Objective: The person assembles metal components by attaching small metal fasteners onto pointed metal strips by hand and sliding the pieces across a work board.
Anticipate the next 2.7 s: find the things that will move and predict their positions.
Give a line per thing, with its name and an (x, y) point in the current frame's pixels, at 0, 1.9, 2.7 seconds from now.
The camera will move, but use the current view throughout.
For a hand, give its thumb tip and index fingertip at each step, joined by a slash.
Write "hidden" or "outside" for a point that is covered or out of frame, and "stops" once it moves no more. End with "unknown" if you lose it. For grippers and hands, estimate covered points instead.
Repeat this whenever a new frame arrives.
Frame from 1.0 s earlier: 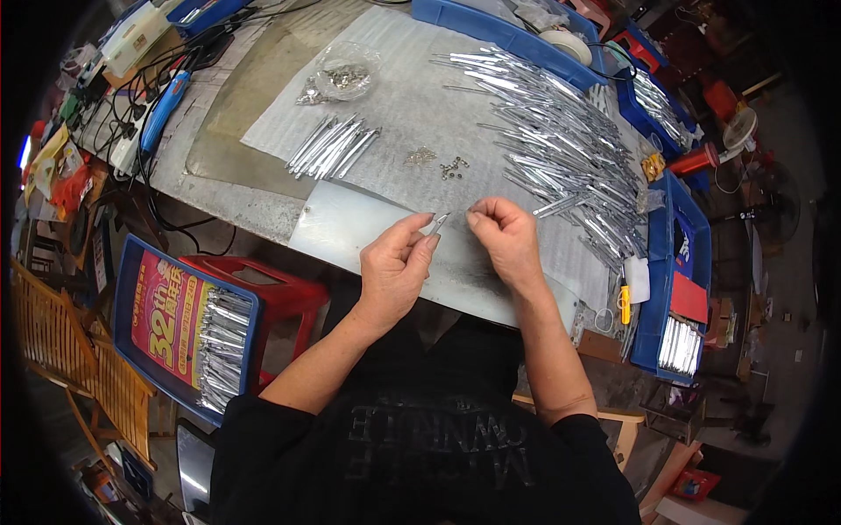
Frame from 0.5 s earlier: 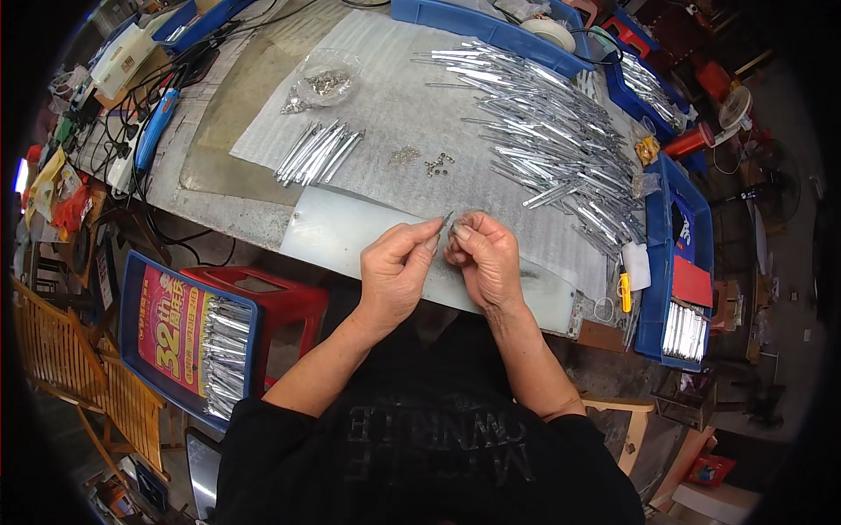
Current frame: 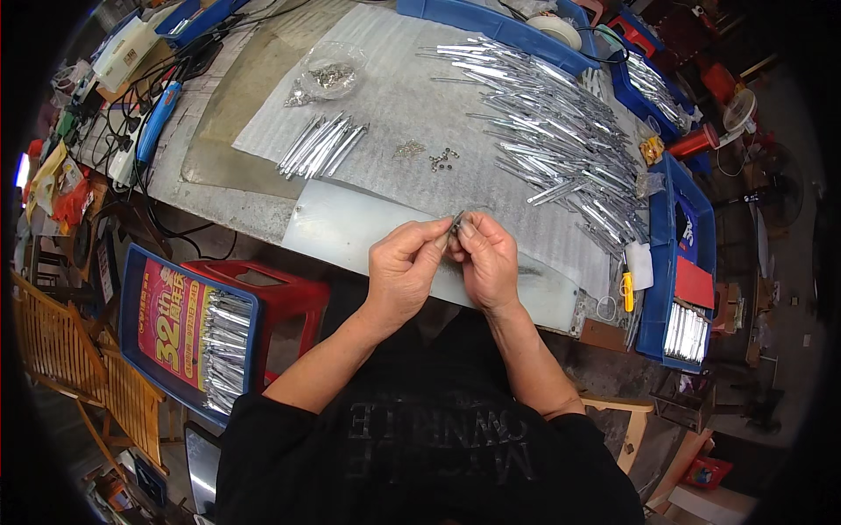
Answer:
pointed metal strip: (453, 224) hidden (450, 208)
right hand: (466, 223)/(452, 226) (474, 186)/(476, 185) (473, 200)/(473, 206)

